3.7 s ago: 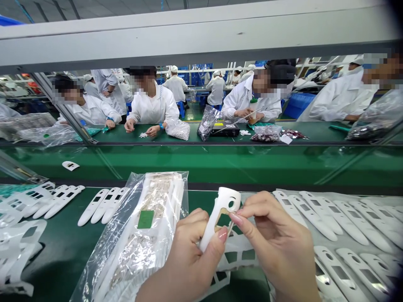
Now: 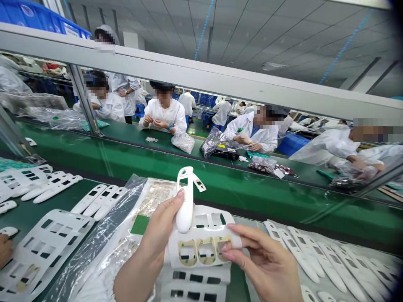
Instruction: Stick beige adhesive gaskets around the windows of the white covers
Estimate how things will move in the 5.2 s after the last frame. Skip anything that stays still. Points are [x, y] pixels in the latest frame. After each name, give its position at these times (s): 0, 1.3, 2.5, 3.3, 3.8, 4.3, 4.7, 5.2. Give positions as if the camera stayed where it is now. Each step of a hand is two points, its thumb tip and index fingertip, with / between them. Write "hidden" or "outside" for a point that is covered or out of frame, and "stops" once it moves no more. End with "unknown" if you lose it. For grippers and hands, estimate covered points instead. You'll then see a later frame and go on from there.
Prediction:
beige adhesive gasket: [224, 248] [220, 247] [218, 243] [215, 247] hidden hidden hidden hidden
left hand: [186, 189]/[192, 203] [192, 194]/[194, 209] [190, 193]/[193, 210] [186, 191]/[190, 206] [188, 195]/[192, 212] [190, 204]/[192, 216] [188, 199]/[194, 217] [186, 196]/[193, 212]
right hand: [227, 248]/[229, 225] [229, 242]/[224, 238] [233, 241]/[225, 237] [237, 256]/[224, 248] [226, 251]/[225, 234] [227, 250]/[225, 250] [228, 258]/[226, 248] [229, 261]/[224, 248]

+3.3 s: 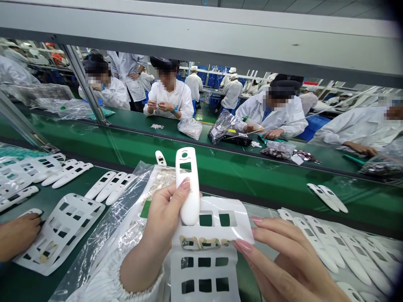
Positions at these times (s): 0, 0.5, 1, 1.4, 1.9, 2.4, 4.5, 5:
white plastic cover: [188, 185] [188, 189] [189, 192] [188, 189] [188, 188] [188, 187] [241, 232] [244, 235]
white gasket backing sheet: [208, 248] [207, 246] [208, 244] [209, 245] [208, 246] [207, 247] [231, 290] [231, 293]
beige adhesive gasket: [227, 242] hidden hidden hidden hidden hidden [262, 240] [255, 235]
left hand: [192, 179]/[198, 196] [195, 184]/[199, 203] [197, 194]/[200, 207] [195, 189]/[202, 208] [192, 185]/[201, 203] [194, 183]/[199, 199] [259, 275]/[250, 261] [260, 285]/[246, 272]
right hand: [253, 252]/[238, 244] [239, 245]/[239, 229] [240, 245]/[240, 248] [242, 255]/[242, 248] [244, 258]/[239, 249] [242, 261]/[239, 263] [277, 230]/[285, 253] [267, 226]/[280, 253]

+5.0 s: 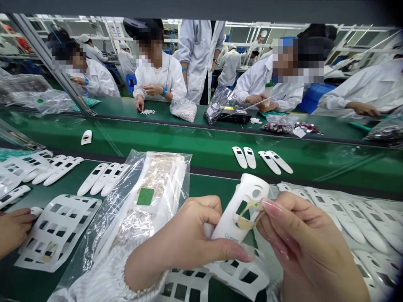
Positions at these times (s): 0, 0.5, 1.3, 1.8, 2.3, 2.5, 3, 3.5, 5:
white plastic cover: [238, 215] [239, 212] [239, 211] [239, 210] [240, 211] [240, 210] [241, 210] [241, 210] [246, 209]
beige adhesive gasket: [249, 215] [245, 209] [244, 209] [243, 207] [244, 207] [245, 206] [249, 206] [250, 206] hidden
right hand: [262, 206]/[277, 232] [261, 198]/[278, 231] [262, 201]/[281, 233] [260, 201]/[283, 237] [259, 200]/[277, 231] [257, 199]/[270, 225] [255, 202]/[267, 218] [255, 202]/[267, 208] [255, 198]/[272, 201]

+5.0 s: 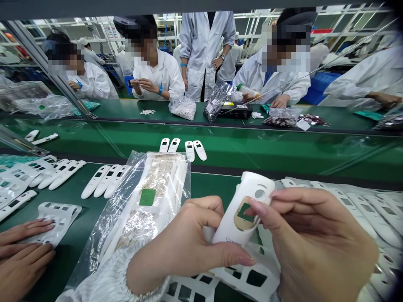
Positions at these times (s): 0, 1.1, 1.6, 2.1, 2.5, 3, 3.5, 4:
white plastic cover: [243, 213] [234, 220] [225, 222] [215, 222] [218, 219] hidden [232, 158] [234, 144]
white plastic cover: hidden hidden hidden hidden hidden hidden [311, 205] [294, 185]
white gasket backing sheet: [230, 275] [227, 267] [224, 271] [222, 275] [221, 275] [220, 271] [190, 232] [202, 237]
beige adhesive gasket: hidden [240, 218] [232, 222] [222, 223] [224, 219] hidden [234, 160] [236, 146]
left hand: [257, 264]/[247, 253] [251, 248]/[233, 250] [252, 253]/[237, 254] [249, 253]/[226, 256] [247, 255]/[226, 258] [246, 247]/[232, 247] [216, 194]/[210, 195] [216, 195]/[213, 191]
right hand: [256, 197]/[275, 200] [251, 214]/[259, 219] [251, 219]/[263, 229] [249, 213]/[262, 216] [248, 208]/[263, 213] [242, 197]/[250, 179] unknown

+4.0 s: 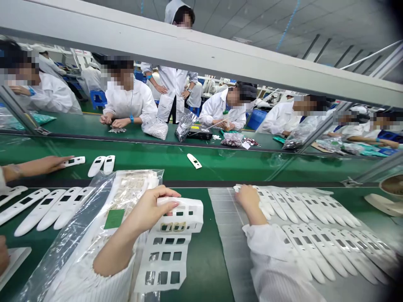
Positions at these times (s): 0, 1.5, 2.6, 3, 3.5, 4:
white plastic cover: [239, 190] [185, 241] stops
white gasket backing sheet: [170, 239] [185, 284] [185, 270] [185, 263] [185, 261] [186, 258]
left hand: [181, 200]/[180, 199] [187, 254]/[191, 256] [181, 252]/[185, 252] [178, 260]/[185, 253] [177, 258]/[183, 257] [177, 257]/[183, 256]
right hand: [229, 186]/[232, 185] [198, 262]/[198, 248] [195, 260]/[193, 252] [196, 256]/[192, 248] [201, 264]/[194, 260] [201, 260]/[192, 252]

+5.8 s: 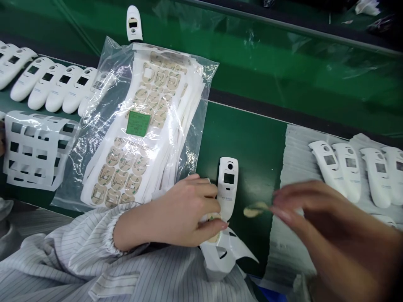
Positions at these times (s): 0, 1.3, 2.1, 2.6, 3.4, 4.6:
white plastic cover: [227, 187] [228, 182] [228, 183] [229, 184] [228, 185] [287, 107]
white gasket backing sheet: [224, 247] [216, 230] [217, 231] [219, 231] [217, 232] [233, 235]
beige adhesive gasket: [256, 209] [230, 180] [230, 180] [229, 180] [229, 181] [280, 102]
left hand: [227, 224]/[217, 221] [219, 224]/[232, 211] [221, 223]/[231, 211] [221, 223]/[232, 211] [220, 221]/[231, 210] [238, 243]/[243, 196]
right hand: [275, 201]/[283, 209] [235, 168]/[241, 175] [233, 169]/[241, 176] [235, 169]/[240, 176] [230, 169]/[244, 160] [313, 157]/[355, 161]

